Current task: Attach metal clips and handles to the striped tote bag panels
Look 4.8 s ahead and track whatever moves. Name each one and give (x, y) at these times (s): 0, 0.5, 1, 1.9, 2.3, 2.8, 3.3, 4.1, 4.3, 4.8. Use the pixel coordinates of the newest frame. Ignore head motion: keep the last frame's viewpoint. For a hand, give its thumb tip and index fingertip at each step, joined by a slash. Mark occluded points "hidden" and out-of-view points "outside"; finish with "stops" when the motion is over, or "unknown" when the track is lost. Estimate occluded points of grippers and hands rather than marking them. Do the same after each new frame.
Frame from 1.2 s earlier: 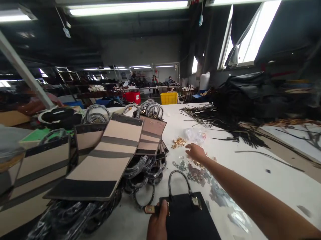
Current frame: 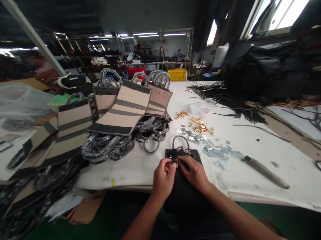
black and beige striped bag panel with handles: (185, 183) (184, 188) (186, 188) (187, 187) (186, 187) (186, 187) (187, 187) (184, 189) (185, 185) (190, 176)
small gold clasp: (178, 162) (176, 163) (177, 166) (177, 167) (178, 167) (178, 166) (177, 164) (181, 159) (183, 157) (196, 148)
left hand: (173, 163)/(170, 160) (177, 165)/(176, 162) (178, 168)/(178, 165) (178, 168)/(178, 165) (179, 168)/(178, 164) (178, 167)/(179, 163) (177, 167)/(177, 162) (175, 161)/(165, 147) (181, 158)/(175, 151) (180, 148)/(179, 148)
right hand: (182, 163)/(178, 158) (179, 165)/(178, 163) (180, 167)/(182, 169) (180, 168)/(180, 171) (181, 165)/(180, 168) (182, 163)/(179, 166) (180, 166)/(178, 165) (184, 160)/(182, 159) (187, 159)/(184, 157) (199, 150)/(196, 147)

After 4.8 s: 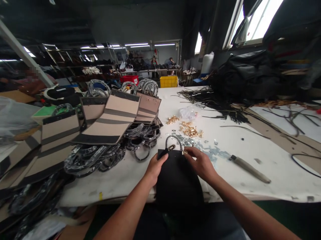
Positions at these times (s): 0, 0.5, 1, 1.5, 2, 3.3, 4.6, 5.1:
black and beige striped bag panel with handles: (178, 181) (177, 183) (173, 180) (171, 178) (171, 179) (172, 181) stops
small gold clasp: (184, 153) (178, 153) (174, 153) (171, 153) (171, 155) hidden hidden hidden
left hand: (168, 154)/(168, 154) (160, 152)/(171, 156) (158, 152)/(170, 155) (158, 153)/(169, 154) (158, 152)/(169, 155) (159, 153)/(169, 156) stops
right hand: (186, 154)/(184, 151) (180, 155)/(176, 153) (176, 155)/(172, 151) (173, 153)/(169, 150) (174, 157)/(170, 156) (176, 157)/(172, 156) (175, 158)/(173, 158) (175, 158)/(173, 160)

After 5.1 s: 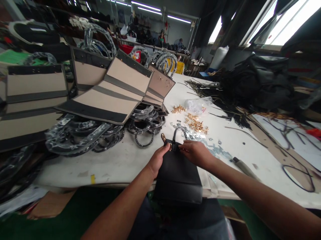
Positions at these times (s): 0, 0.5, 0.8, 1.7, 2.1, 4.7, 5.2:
black and beige striped bag panel with handles: (179, 176) (179, 176) (179, 177) (178, 177) (177, 177) outside (149, 218)
left hand: (169, 144)/(175, 146) (169, 144)/(176, 146) (169, 144)/(178, 148) (167, 144)/(179, 150) (168, 144)/(176, 147) (184, 189)/(174, 168) (187, 172)/(185, 169)
right hand: (183, 150)/(180, 152) (182, 150)/(180, 153) (185, 152)/(180, 153) (183, 151)/(179, 152) (182, 152)/(178, 153) outside outside/(209, 228)

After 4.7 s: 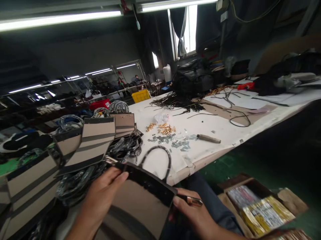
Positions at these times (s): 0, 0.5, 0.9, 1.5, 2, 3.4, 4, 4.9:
black and beige striped bag panel with handles: (131, 217) (146, 212) (147, 212) (147, 207) (147, 207) (139, 204) (138, 209) (145, 210)
left hand: (137, 172)/(136, 167) (163, 167)/(164, 167) (164, 167)/(164, 168) (160, 170)/(160, 169) (164, 180)/(164, 169) (163, 180)/(162, 169) stops
right hand: (175, 202)/(169, 210) (191, 198)/(191, 193) (172, 173)/(167, 166) (169, 171)/(167, 167) (169, 172)/(167, 167) (168, 173)/(163, 166) (185, 157)/(186, 161) (161, 169)/(161, 172)

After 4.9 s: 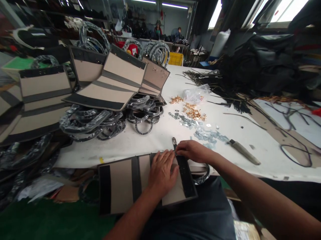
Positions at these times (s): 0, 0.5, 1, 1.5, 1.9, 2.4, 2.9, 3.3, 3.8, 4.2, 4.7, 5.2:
black and beige striped bag panel with handles: (145, 181) (145, 183) (145, 183) (145, 183) (145, 183) (145, 183) (145, 180) (144, 180) (145, 179) (144, 180) (141, 167) (142, 168)
thin silver backing plate: (176, 151) (175, 151) (176, 152) (178, 154) (179, 156) (180, 155) (181, 155) (182, 155) (182, 155) hidden hidden hidden
left hand: (176, 166)/(176, 153) (176, 166)/(176, 152) (176, 166)/(176, 153) (177, 160)/(179, 155) (177, 159)/(179, 155) (177, 157)/(178, 156) (177, 159)/(182, 157) (181, 165)/(182, 156) (181, 165)/(183, 156) (180, 165)/(182, 157) (176, 163)/(179, 154) (175, 163)/(178, 155)
right hand: (178, 153)/(177, 155) (178, 154)/(177, 155) (179, 155)/(177, 155) (181, 155)/(179, 156) (184, 158)/(183, 158) (184, 156)/(182, 155) (188, 165)/(185, 163) (187, 173)/(187, 172) (189, 173)/(187, 175) (191, 173)/(189, 172) (189, 123)/(188, 122) (186, 119)/(186, 118)

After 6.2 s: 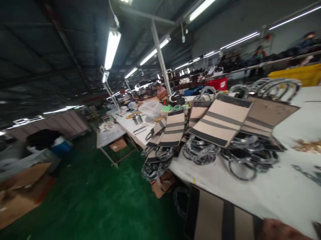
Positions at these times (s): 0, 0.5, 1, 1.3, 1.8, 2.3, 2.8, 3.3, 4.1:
black and beige striped bag panel with handles: (245, 236) outside (242, 238) (242, 239) (243, 237) (245, 236) (247, 232) (251, 237) (248, 234)

